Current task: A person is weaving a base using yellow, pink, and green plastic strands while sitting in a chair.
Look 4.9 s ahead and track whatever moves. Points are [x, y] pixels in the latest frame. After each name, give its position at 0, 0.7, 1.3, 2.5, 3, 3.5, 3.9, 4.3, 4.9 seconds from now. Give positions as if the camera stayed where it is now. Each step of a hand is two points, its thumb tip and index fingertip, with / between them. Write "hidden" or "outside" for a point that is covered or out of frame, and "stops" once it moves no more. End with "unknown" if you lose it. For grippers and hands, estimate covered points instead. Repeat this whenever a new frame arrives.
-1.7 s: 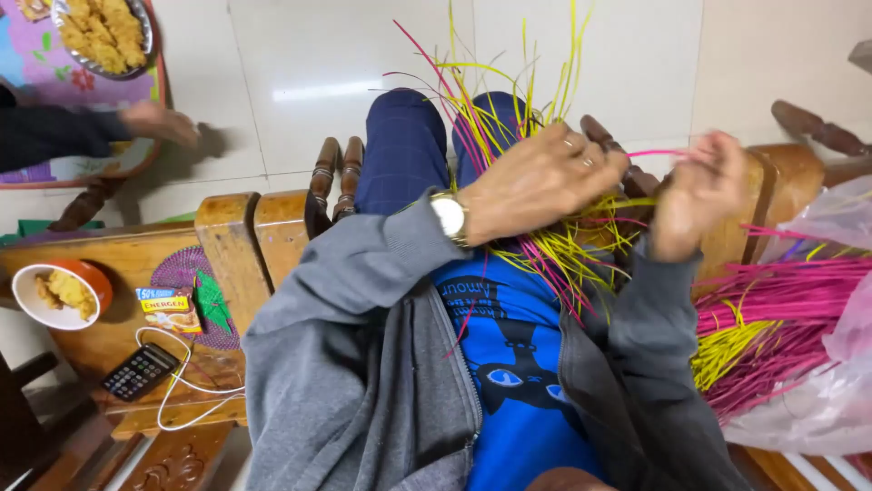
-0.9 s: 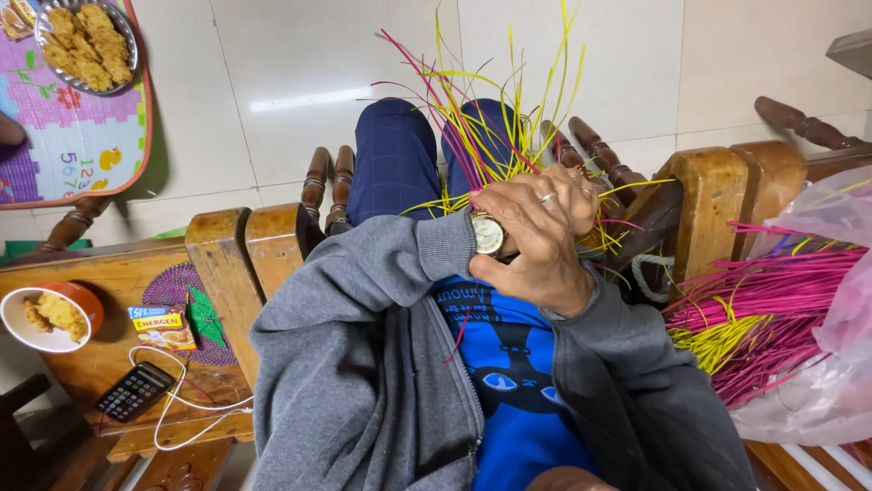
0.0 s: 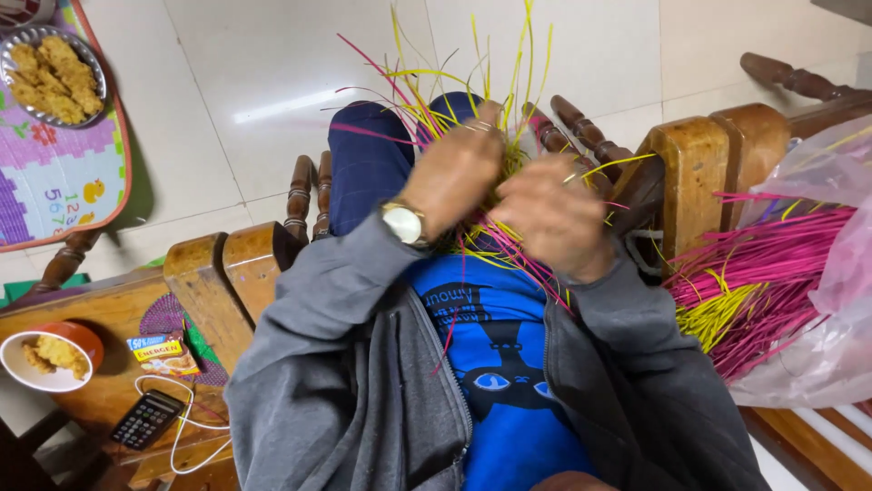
yellow and pink woven base: [501, 184] [486, 190] [481, 192] [486, 200] [479, 200] [474, 198] [467, 200] [490, 202] [500, 202]
single pink plastic strand: [388, 138] [380, 159] [386, 177] hidden hidden hidden hidden hidden hidden
left hand: [493, 139]/[494, 140] [454, 182]/[452, 176] [462, 185]/[465, 188] [460, 190]/[461, 189] [454, 182]/[460, 188] [456, 187]/[462, 193] [459, 193]/[454, 191] [455, 188]/[460, 192] [463, 189]/[468, 196]
right hand: [500, 217]/[490, 217] [481, 204]/[473, 196] [481, 205]/[476, 198] [529, 191]/[507, 193] [491, 182]/[495, 191] [466, 198]/[465, 199] [461, 206]/[449, 207] [517, 180]/[514, 186] [567, 154]/[573, 154]

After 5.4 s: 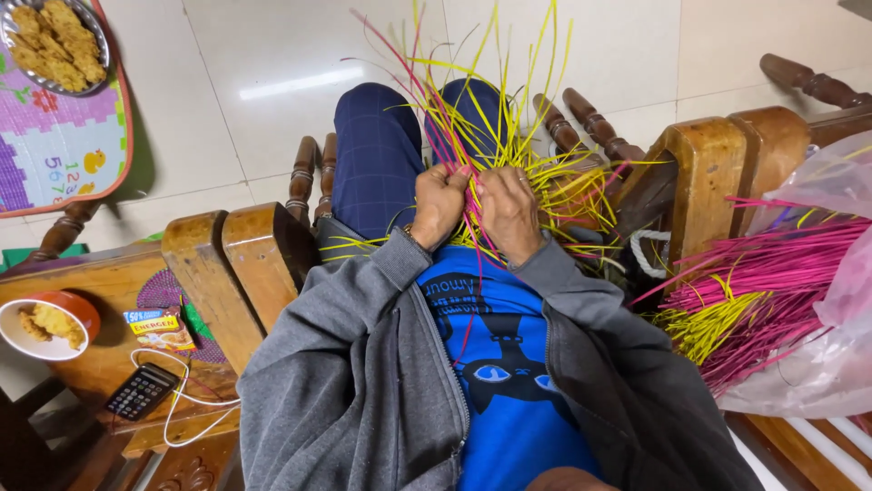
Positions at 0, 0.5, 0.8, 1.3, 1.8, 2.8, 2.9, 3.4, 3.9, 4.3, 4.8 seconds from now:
yellow and pink woven base: [484, 191] [481, 195] [480, 196] [479, 197] [479, 198] [494, 181] [488, 173] [468, 155] [450, 146] [474, 173] [474, 183]
left hand: [465, 170]/[470, 177] [472, 167]/[470, 161] [470, 166]/[471, 161] [445, 193]/[446, 196] [459, 188]/[459, 186] [478, 187]/[479, 187] [479, 191]/[480, 183] [466, 176]/[465, 177] [462, 167]/[468, 165] [460, 178]/[468, 175] [453, 166]/[461, 168]
right hand: [481, 184]/[478, 180] [485, 187]/[477, 182] [484, 187]/[478, 182] [484, 187]/[479, 183] [481, 187]/[479, 183] [480, 193]/[484, 179] [476, 188]/[480, 180] [451, 165]/[452, 162] [412, 138]/[410, 133] [453, 166]/[457, 156] [465, 155]/[471, 169]

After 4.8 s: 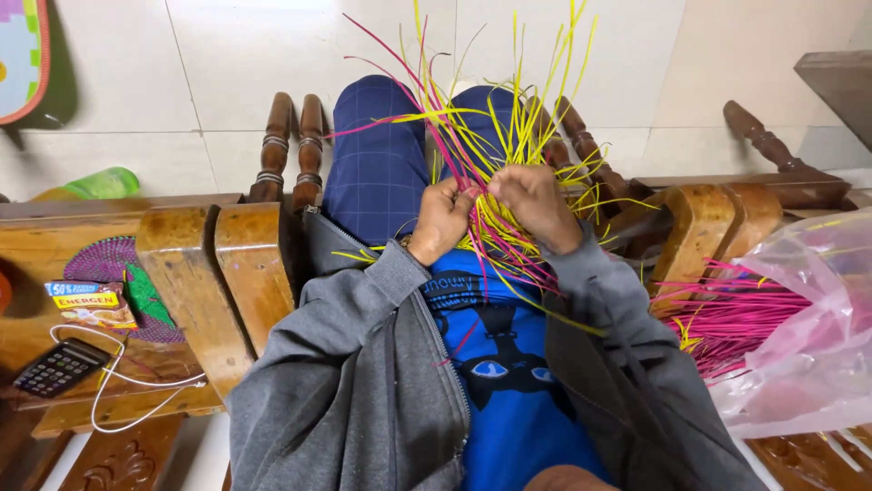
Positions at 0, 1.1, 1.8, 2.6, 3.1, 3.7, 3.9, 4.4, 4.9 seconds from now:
yellow and pink woven base: [497, 211] [490, 210] [483, 209] [488, 208] [485, 203] [489, 204] [485, 205] [485, 208] [477, 203]
left hand: [474, 187]/[482, 190] [458, 201]/[470, 204] [451, 198]/[464, 191] [458, 202]/[468, 201] [459, 197]/[472, 192] [464, 205]/[471, 203] [461, 196]/[476, 196] [465, 189]/[473, 197] [439, 145]/[442, 144]
right hand: [496, 185]/[500, 201] [483, 198]/[473, 188] [462, 196]/[453, 192] [480, 204]/[469, 213] [476, 189]/[469, 183] [471, 192]/[465, 192] [478, 197]/[477, 200] [473, 212]/[477, 210] [479, 244]/[473, 226]

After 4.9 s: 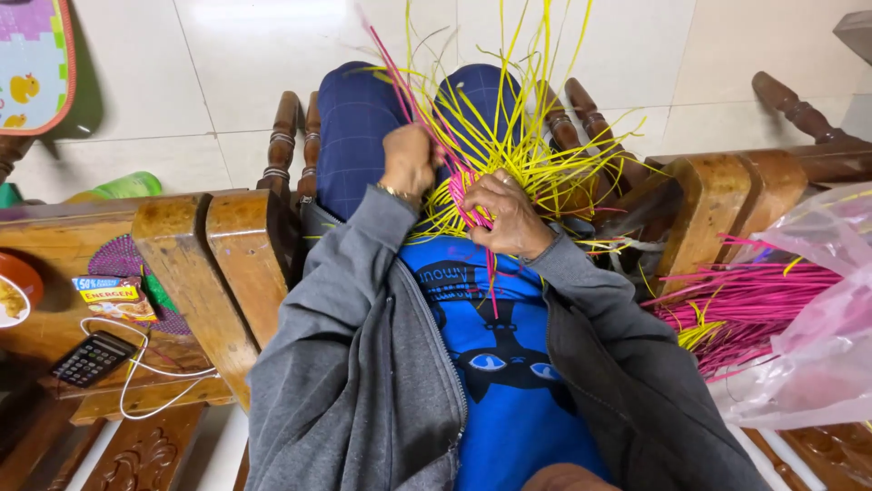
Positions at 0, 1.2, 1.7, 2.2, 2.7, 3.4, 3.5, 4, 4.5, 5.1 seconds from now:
yellow and pink woven base: [474, 191] [497, 190] [497, 182] [515, 194] [519, 197] stops
single pink plastic strand: hidden hidden hidden hidden hidden hidden hidden hidden [577, 267] [682, 20]
left hand: [434, 134]/[436, 133] [473, 172]/[460, 183] [487, 168]/[464, 155] [484, 188]/[473, 176] [486, 195]/[479, 182] [491, 200]/[483, 188] [514, 218]/[505, 205] [549, 287]/[550, 290] [516, 328]/[508, 332] [526, 248]/[530, 235]
right hand: [472, 230]/[464, 211] [591, 326]/[602, 293] [768, 368]/[768, 367] [787, 370]/[772, 359] [794, 363]/[771, 348] [818, 371]/[782, 354] [815, 379]/[792, 374] [579, 291]/[577, 288] [687, 206]/[683, 208] [652, 191]/[652, 190]

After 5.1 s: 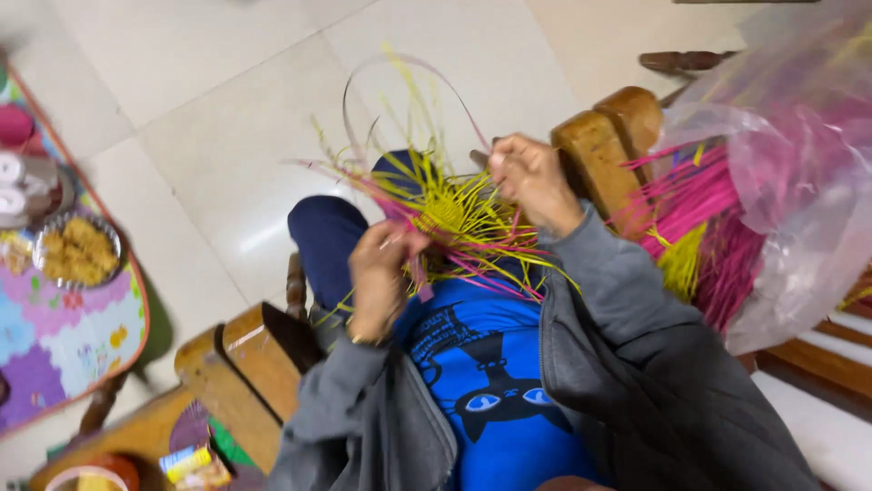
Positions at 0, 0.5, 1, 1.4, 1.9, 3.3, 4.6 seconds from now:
yellow and pink woven base: [443, 215] [443, 215] [443, 215] [427, 228] [433, 228] [437, 238] [439, 234]
single pink plastic strand: [406, 59] [343, 68] [387, 188] [477, 129] [476, 180] [346, 271] [345, 293]
left hand: [416, 238]/[412, 227] [418, 198]/[424, 196] [323, 198]/[320, 210] [399, 223]/[400, 225] [412, 220]/[416, 223] [422, 227]/[415, 235] [416, 233]/[423, 236]
right hand: [495, 159]/[494, 158] [434, 201]/[437, 204] [470, 178]/[466, 183] [426, 217]/[417, 219] [433, 227]/[428, 232] [401, 203]/[403, 192] [413, 227]/[414, 230]

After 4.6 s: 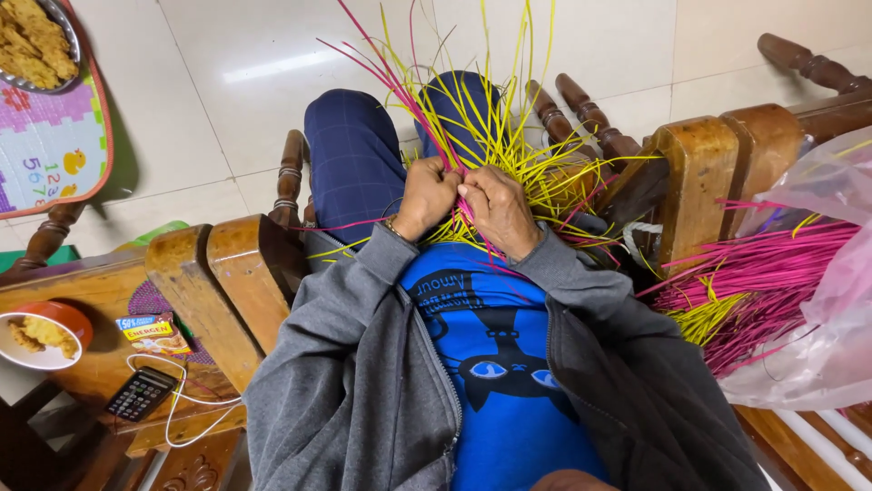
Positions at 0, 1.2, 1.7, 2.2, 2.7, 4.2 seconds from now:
left hand: [452, 173]/[458, 179] [460, 168]/[454, 182] [464, 165]/[469, 174] [465, 170]/[465, 181] [452, 159]/[440, 156] [461, 177]/[462, 176]
right hand: [461, 184]/[461, 187] [475, 186]/[480, 186] [524, 164]/[519, 170] [527, 148]/[534, 140] [478, 181]/[478, 180] [484, 184]/[473, 179]

